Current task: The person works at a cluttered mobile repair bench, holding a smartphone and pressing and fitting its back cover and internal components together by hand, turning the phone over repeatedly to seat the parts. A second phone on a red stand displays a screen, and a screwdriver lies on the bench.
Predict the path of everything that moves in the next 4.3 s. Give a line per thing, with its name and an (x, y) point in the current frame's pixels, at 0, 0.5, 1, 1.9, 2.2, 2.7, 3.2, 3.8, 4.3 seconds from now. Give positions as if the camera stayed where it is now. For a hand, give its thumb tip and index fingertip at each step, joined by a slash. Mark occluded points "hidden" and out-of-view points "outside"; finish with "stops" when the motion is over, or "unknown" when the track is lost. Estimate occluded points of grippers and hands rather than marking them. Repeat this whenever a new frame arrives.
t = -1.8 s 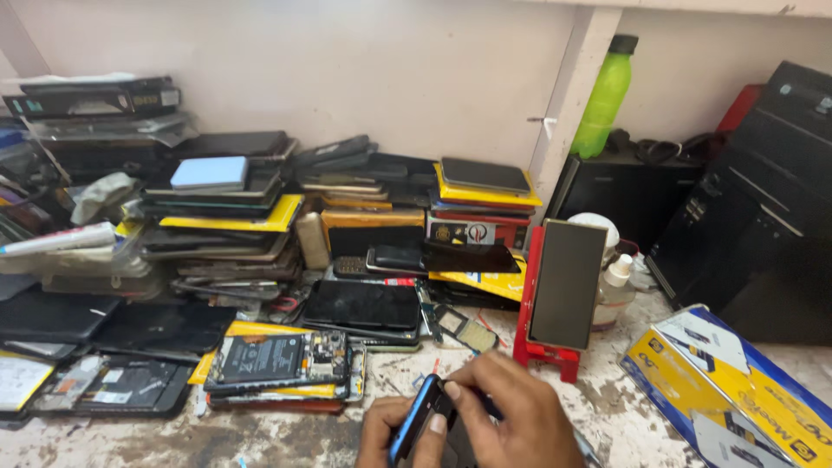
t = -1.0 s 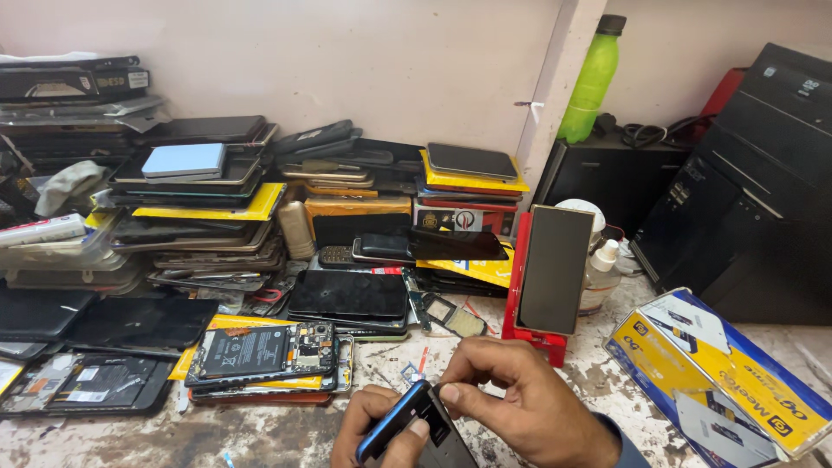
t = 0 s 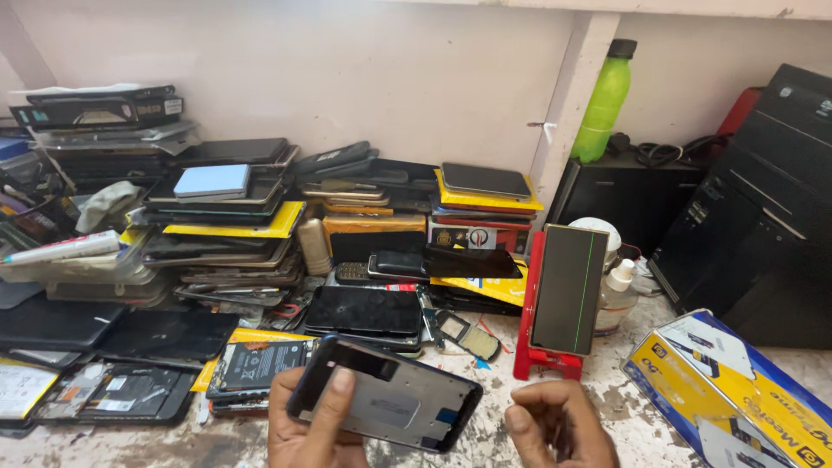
blue smartphone frame: (386, 394) (406, 411) (406, 422) (386, 421) (422, 442) (444, 457) (460, 456) (452, 450) (473, 460)
small black scraping tool: (553, 426) (553, 424) (548, 449) (534, 438) hidden hidden hidden hidden hidden
left hand: (342, 377)/(322, 373) (350, 397)/(340, 378) (322, 402)/(331, 382) (346, 389)/(333, 388) (447, 416)/(417, 416) (487, 435)/(447, 443) (447, 431)/(442, 434) (423, 433)/(439, 428) (447, 437)/(442, 444)
right hand: (514, 410)/(525, 401) (515, 403)/(495, 397) (510, 414)/(490, 406) (501, 401)/(494, 393) (465, 427)/(453, 418) (506, 440)/(488, 440) (471, 445)/(472, 435) (479, 433)/(471, 426) (461, 449)/(469, 441)

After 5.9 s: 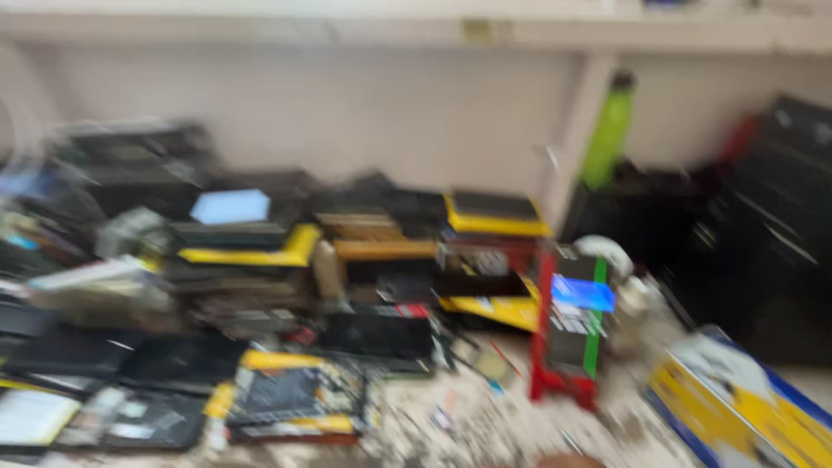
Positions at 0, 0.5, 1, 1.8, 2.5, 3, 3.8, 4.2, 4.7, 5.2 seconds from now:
small black scraping tool: hidden outside outside (560, 436) hidden hidden (532, 455) (529, 457) (526, 460) (522, 464)
right hand: (533, 444)/(517, 438) outside/(557, 467) outside/(555, 466) (541, 436)/(531, 420) (511, 450)/(508, 430) (497, 453)/(497, 438) (504, 455)/(502, 450) outside/(515, 455) outside/(496, 451) outside/(501, 461)

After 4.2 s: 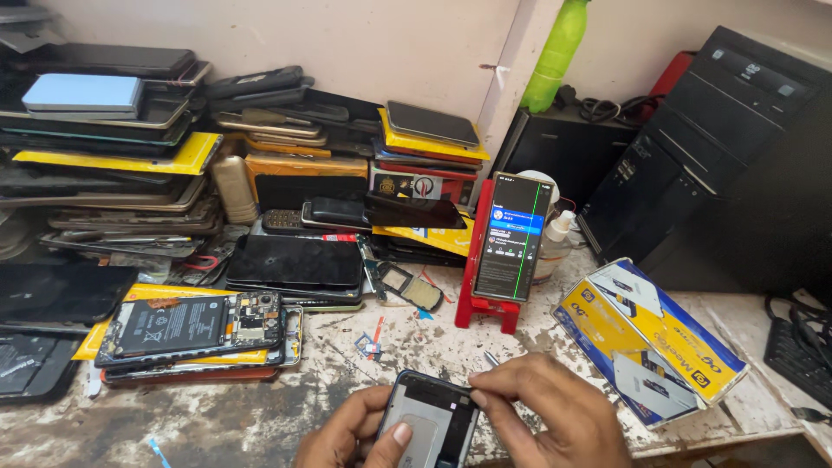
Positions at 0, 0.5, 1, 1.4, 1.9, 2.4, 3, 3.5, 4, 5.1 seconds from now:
blue smartphone frame: (426, 424) (427, 419) (418, 435) (418, 442) (394, 411) (390, 372) (379, 379) (379, 397) (382, 399) (400, 384)
small black scraping tool: (496, 384) (490, 387) (485, 390) (496, 384) hidden hidden hidden hidden (465, 376) (475, 376)
left hand: (406, 421)/(402, 389) (410, 423)/(396, 386) (400, 439)/(392, 400) (395, 441)/(389, 400) (369, 404)/(362, 381) (398, 357)/(366, 350) (402, 362)/(365, 359) (400, 381)/(363, 368) (400, 387)/(366, 376) (417, 375)/(394, 346)
right hand: (480, 402)/(478, 381) (464, 407)/(455, 379) (456, 401)/(459, 389) (467, 387)/(469, 380) (446, 390)/(433, 376) (446, 345)/(427, 343) (433, 346)/(412, 353) (434, 366)/(416, 369) (437, 369)/(420, 370) (439, 365)/(424, 353)

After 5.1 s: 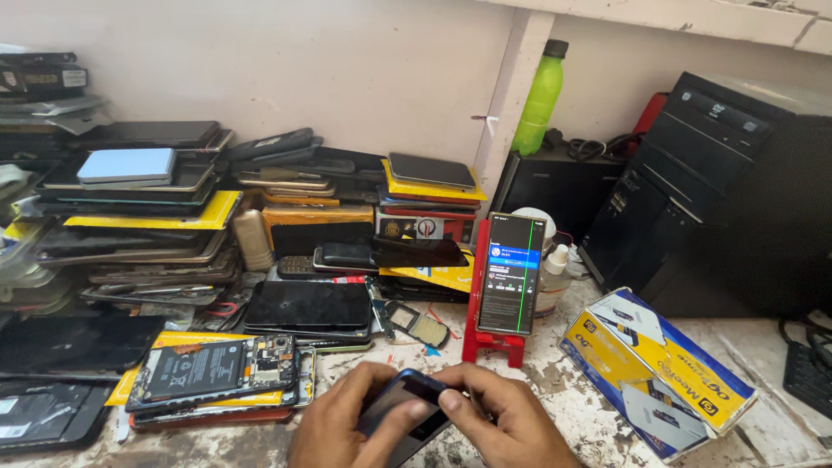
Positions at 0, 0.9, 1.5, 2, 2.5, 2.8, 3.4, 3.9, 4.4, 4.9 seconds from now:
blue smartphone frame: (404, 416) (424, 447) (420, 446) outside outside (392, 454) (384, 412) (392, 426) (359, 398) (355, 393)
small black scraping tool: (478, 406) (472, 411) (544, 428) (486, 425) (483, 447) (486, 412) (464, 405) hidden hidden hidden
left hand: (420, 406)/(398, 378) (415, 446)/(408, 423) (419, 456)/(401, 422) outside/(406, 461) outside/(409, 467) (377, 444)/(380, 426) (362, 396)/(358, 378) (380, 380)/(369, 383) (293, 345)/(322, 328) (297, 355)/(308, 337)
right hand: (443, 396)/(428, 384) (466, 418)/(459, 403) (454, 428)/(449, 399) (449, 431)/(447, 430) (449, 452)/(447, 446) (479, 420)/(469, 407) (434, 390)/(426, 378) (409, 372)/(394, 376) (403, 429)/(403, 410) (402, 399)/(399, 379)

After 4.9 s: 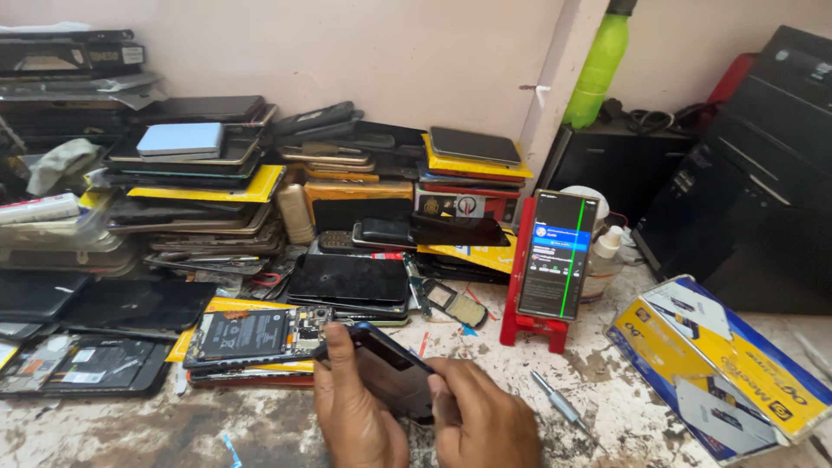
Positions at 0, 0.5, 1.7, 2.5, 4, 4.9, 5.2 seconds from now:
blue smartphone frame: (387, 373) (390, 359) (382, 357) (444, 375) (377, 375) stops
small black scraping tool: hidden (465, 380) (476, 389) (547, 374) (450, 375) (472, 418) (475, 426)
left hand: (329, 331)/(342, 314) (333, 328)/(354, 326) (293, 336)/(324, 307) (428, 386)/(420, 364) (350, 327)/(338, 342) (308, 307)/(302, 326) (310, 301)/(306, 318)
right hand: (435, 382)/(433, 362) (438, 355)/(429, 351) (448, 368)/(437, 362) (510, 351)/(497, 335) (427, 365)/(414, 366) (460, 400)/(441, 370) (459, 408)/(436, 379)

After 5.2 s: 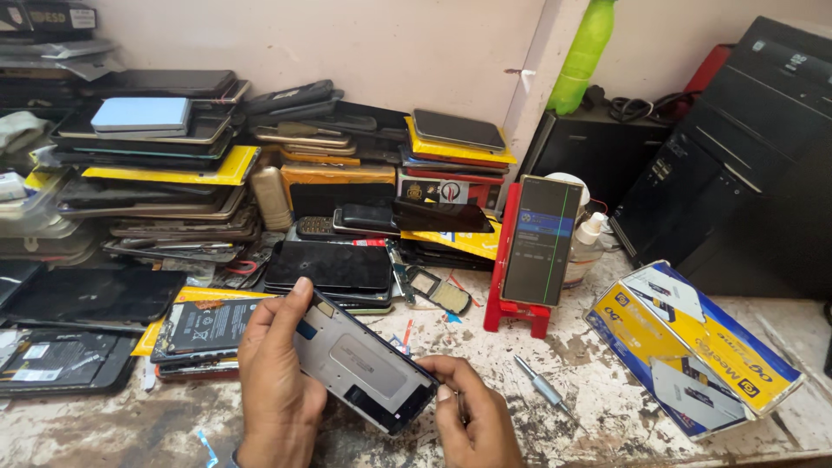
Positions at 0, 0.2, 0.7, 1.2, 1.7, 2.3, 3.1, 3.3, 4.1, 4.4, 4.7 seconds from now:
blue smartphone frame: (363, 363) (361, 361) (386, 335) (382, 341) (385, 344) (391, 327) (379, 335) (378, 340) (382, 353) stops
small black scraping tool: (462, 408) (462, 408) (480, 420) (491, 423) (494, 433) hidden hidden (508, 376) (502, 390) stops
left hand: (297, 289)/(292, 306) (300, 285)/(297, 303) (440, 369)/(352, 296) (394, 349)/(353, 304) (411, 381)/(371, 310) (443, 416)/(394, 305) (402, 360)/(373, 303) (402, 364)/(369, 313) (414, 380)/(373, 333) (410, 379)/(369, 327) (401, 386)/(358, 319)
right hand: (446, 392)/(423, 364) (443, 392)/(426, 363) (469, 388)/(458, 356) (472, 396)/(460, 358) (475, 406)/(461, 363) (470, 400)/(461, 373) (515, 366)/(509, 329) (504, 375)/(499, 351) (466, 378)/(471, 364) (465, 379)/(467, 367) (461, 387)/(458, 374)

